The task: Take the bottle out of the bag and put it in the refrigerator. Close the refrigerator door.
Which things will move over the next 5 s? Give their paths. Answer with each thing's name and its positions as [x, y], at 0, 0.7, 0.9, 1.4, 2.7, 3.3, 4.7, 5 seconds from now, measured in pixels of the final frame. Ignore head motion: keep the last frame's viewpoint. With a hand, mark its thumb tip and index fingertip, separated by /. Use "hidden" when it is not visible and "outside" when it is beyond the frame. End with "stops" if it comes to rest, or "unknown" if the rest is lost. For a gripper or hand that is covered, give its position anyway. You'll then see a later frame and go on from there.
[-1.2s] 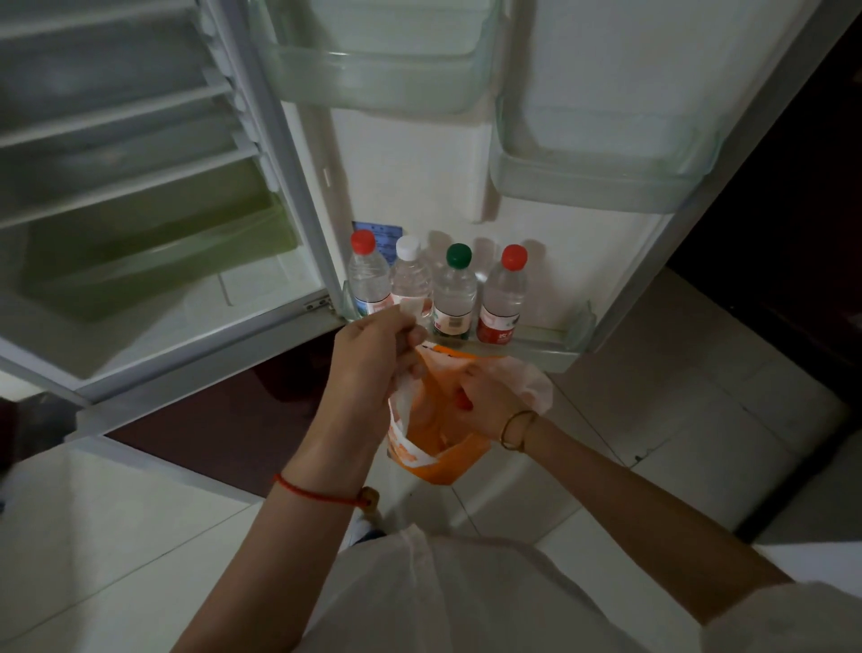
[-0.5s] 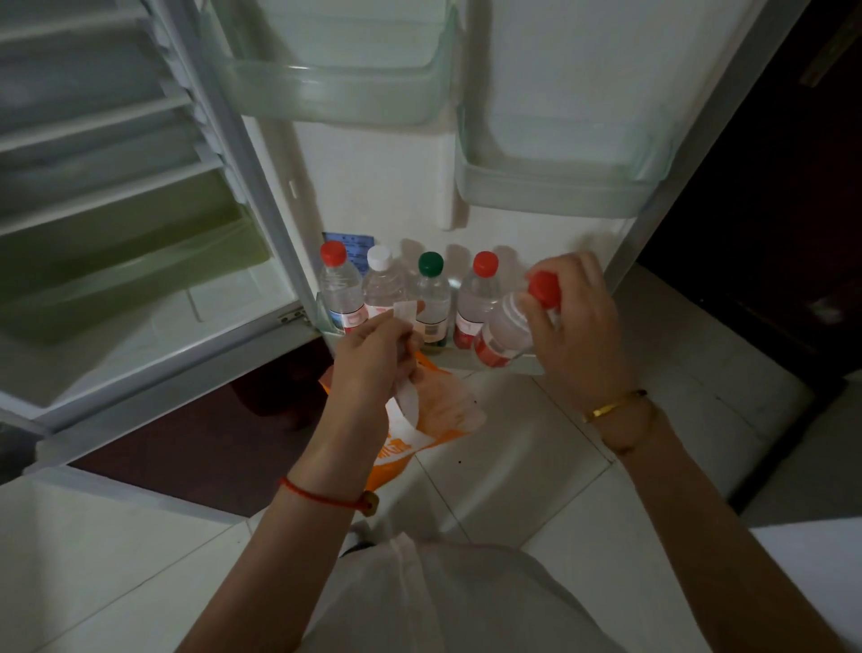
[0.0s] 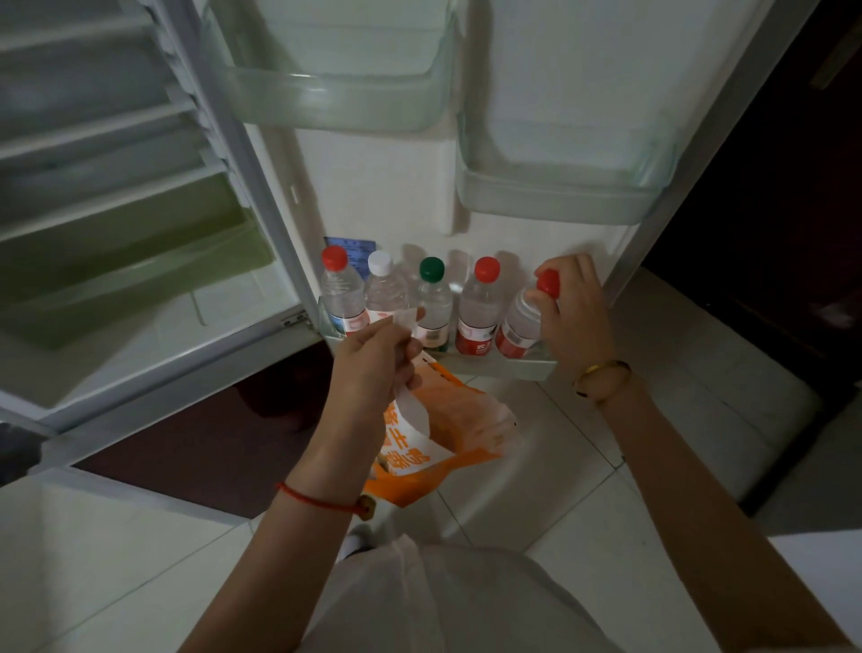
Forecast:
orange and white bag: [434, 431] [407, 441] [377, 459] [266, 510] [297, 546] stops
refrigerator door with dark red front and white shelves: [478, 182] [478, 182] [478, 182] [478, 182] [478, 182] [478, 182] [488, 104] [486, 117]
left hand: [409, 325]/[433, 322] [379, 359]/[399, 355] [334, 378]/[360, 370] [212, 476]/[230, 479] [147, 449]/[162, 421] [246, 371]/[255, 327] [627, 254]/[614, 197] [618, 298]/[609, 241]
right hand: [535, 292]/[542, 281] [515, 284]/[537, 267] [448, 327]/[453, 328] [289, 426]/[293, 424] [246, 433]/[256, 426] [364, 375]/[378, 353] [730, 151]/[721, 145] [754, 207]/[758, 185]

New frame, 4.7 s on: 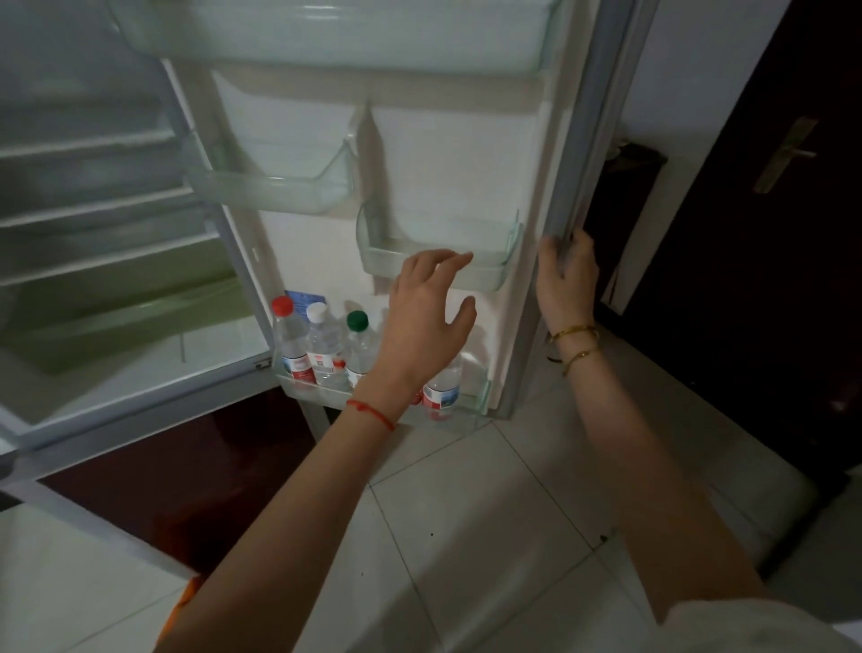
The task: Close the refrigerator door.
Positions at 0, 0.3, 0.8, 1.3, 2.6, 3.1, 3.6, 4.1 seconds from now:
refrigerator door with dark red front and white shelves: [397, 195] [387, 201] [374, 235] [280, 310] outside outside outside outside
left hand: [467, 301]/[463, 260] [444, 328]/[442, 288] [328, 405]/[328, 372] [85, 557]/[78, 471] outside outside outside outside
right hand: [546, 232]/[562, 229] [556, 270]/[575, 257] [494, 345]/[555, 309] [233, 513]/[353, 451] outside outside outside outside

